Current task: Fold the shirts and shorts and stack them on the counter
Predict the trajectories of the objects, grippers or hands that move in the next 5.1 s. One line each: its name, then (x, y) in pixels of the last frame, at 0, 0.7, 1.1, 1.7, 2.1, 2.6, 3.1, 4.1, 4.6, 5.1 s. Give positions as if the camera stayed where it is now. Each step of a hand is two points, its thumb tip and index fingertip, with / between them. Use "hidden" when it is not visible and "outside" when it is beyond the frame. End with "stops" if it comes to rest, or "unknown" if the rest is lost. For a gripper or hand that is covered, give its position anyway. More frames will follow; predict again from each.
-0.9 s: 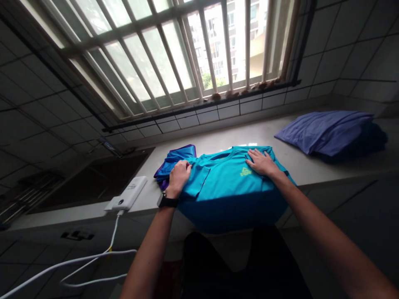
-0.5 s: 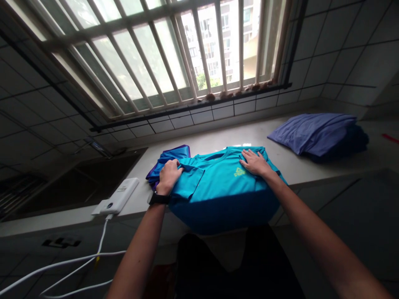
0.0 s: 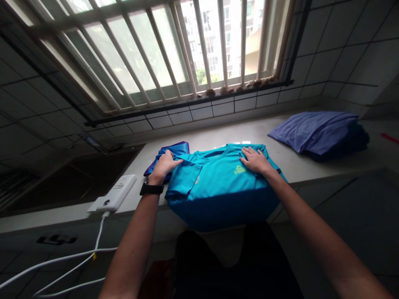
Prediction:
turquoise T-shirt with white print: (223, 185) (227, 185) (226, 185) (217, 186) (212, 170) (212, 181) (214, 185) (217, 168) (220, 177) (222, 177)
left hand: (182, 162)/(175, 159) (189, 160)/(184, 158) (189, 161)/(185, 159) (182, 154)/(174, 157) (180, 130)/(175, 131) (181, 178)/(185, 176) (189, 191)/(190, 193) (184, 159)/(185, 158) (183, 191)/(178, 200) (203, 183)/(203, 173)
right hand: (240, 158)/(239, 150) (245, 154)/(240, 152) (237, 156)/(238, 141) (239, 157)/(240, 154) (237, 125)/(234, 124) (258, 166)/(262, 167) (256, 187)/(248, 185) (252, 152)/(252, 151) (276, 183)/(267, 180) (267, 175)/(263, 165)

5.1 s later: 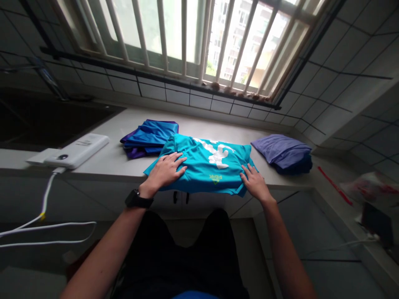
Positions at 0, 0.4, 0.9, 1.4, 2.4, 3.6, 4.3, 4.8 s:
turquoise T-shirt with white print: (204, 166) (204, 165) (207, 167) (212, 167) (219, 164) (213, 179) (214, 159) (212, 160)
left hand: (186, 166)/(187, 158) (185, 166)/(186, 159) (186, 170)/(186, 172) (189, 159)/(192, 155) (199, 178)/(201, 171) (181, 190)/(184, 187) (196, 158)/(196, 153) (195, 158)/(198, 155)
right hand: (242, 174)/(241, 166) (245, 165)/(244, 161) (245, 159)/(238, 158) (230, 147)/(230, 144) (226, 145)/(224, 142) (237, 195)/(229, 190) (225, 171)/(215, 171) (223, 153)/(217, 147)

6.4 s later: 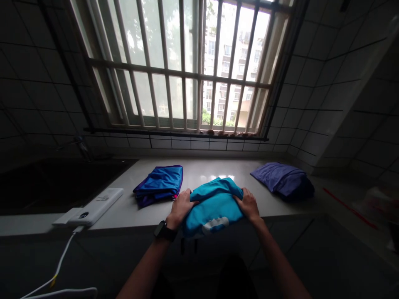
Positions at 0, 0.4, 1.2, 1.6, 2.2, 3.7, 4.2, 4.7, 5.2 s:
turquoise T-shirt with white print: (213, 208) (216, 208) (215, 204) (220, 192) (202, 185) (166, 175) (168, 174) (165, 176) (162, 177)
left hand: (197, 201)/(192, 197) (196, 206)/(190, 212) (193, 207)/(194, 200) (210, 187)/(205, 176) (189, 187)/(185, 179) (160, 182)/(163, 185) unknown
right hand: (235, 196)/(238, 190) (231, 181)/(226, 175) (225, 220)/(220, 219) (236, 186)/(239, 179) (214, 180)/(213, 176) (164, 187)/(163, 188) (163, 195)/(168, 183) (166, 194)/(167, 183) (267, 170)/(270, 161)

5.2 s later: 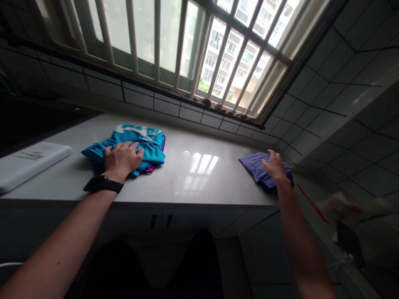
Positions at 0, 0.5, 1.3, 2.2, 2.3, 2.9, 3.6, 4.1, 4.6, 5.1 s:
lavender T-shirt: (261, 168) (239, 165) (190, 157) (205, 180) (206, 179) (202, 177) stops

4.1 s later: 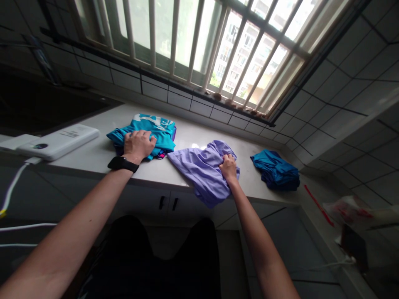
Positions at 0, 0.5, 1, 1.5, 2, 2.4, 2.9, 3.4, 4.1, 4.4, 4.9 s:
lavender T-shirt: (206, 169) (206, 169) (206, 169) (206, 170) (207, 169) (189, 180) (193, 171) (199, 161) (199, 172) (180, 173) (190, 172)
left hand: (152, 137)/(151, 136) (152, 137)/(151, 135) (152, 137)/(151, 136) (152, 137)/(151, 136) (153, 137)/(153, 136) (192, 159)/(200, 151) (197, 152)/(199, 131) (185, 135)/(185, 129) (196, 143)/(193, 131) (196, 136)/(193, 134) (191, 130)/(185, 128)
right hand: (225, 163)/(221, 160) (225, 163)/(221, 160) (225, 163)/(221, 160) (225, 163)/(221, 160) (220, 164)/(218, 160) (205, 151)/(204, 152) (206, 147)/(208, 144) (237, 131)/(231, 134) (217, 145)/(228, 145) (214, 158)/(220, 146) (228, 142)/(231, 147)

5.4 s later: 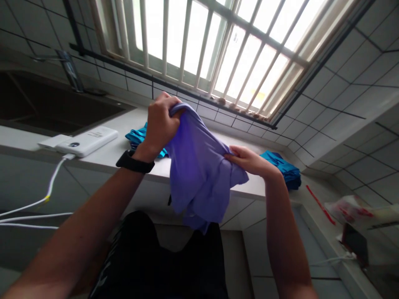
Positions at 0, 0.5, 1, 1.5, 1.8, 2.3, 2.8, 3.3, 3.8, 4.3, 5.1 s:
lavender T-shirt: (201, 166) (213, 187) (216, 157) (203, 175) (207, 169) (218, 169) (189, 179) (195, 187) (205, 177) (201, 185) (200, 181)
left hand: (185, 111)/(185, 110) (225, 188)/(221, 173) (197, 132)/(199, 133) (193, 144)/(195, 139) (191, 176)/(188, 168) (206, 153)/(206, 156) unknown
right hand: (225, 147)/(235, 152) (252, 120)/(241, 130) (279, 127)/(270, 136) (199, 172)/(205, 150) (197, 183)/(194, 175) (236, 139)/(228, 147) (194, 188)/(190, 175) (217, 149)/(211, 157) (247, 132)/(244, 139) (217, 164)/(221, 161) (217, 155)/(220, 152)

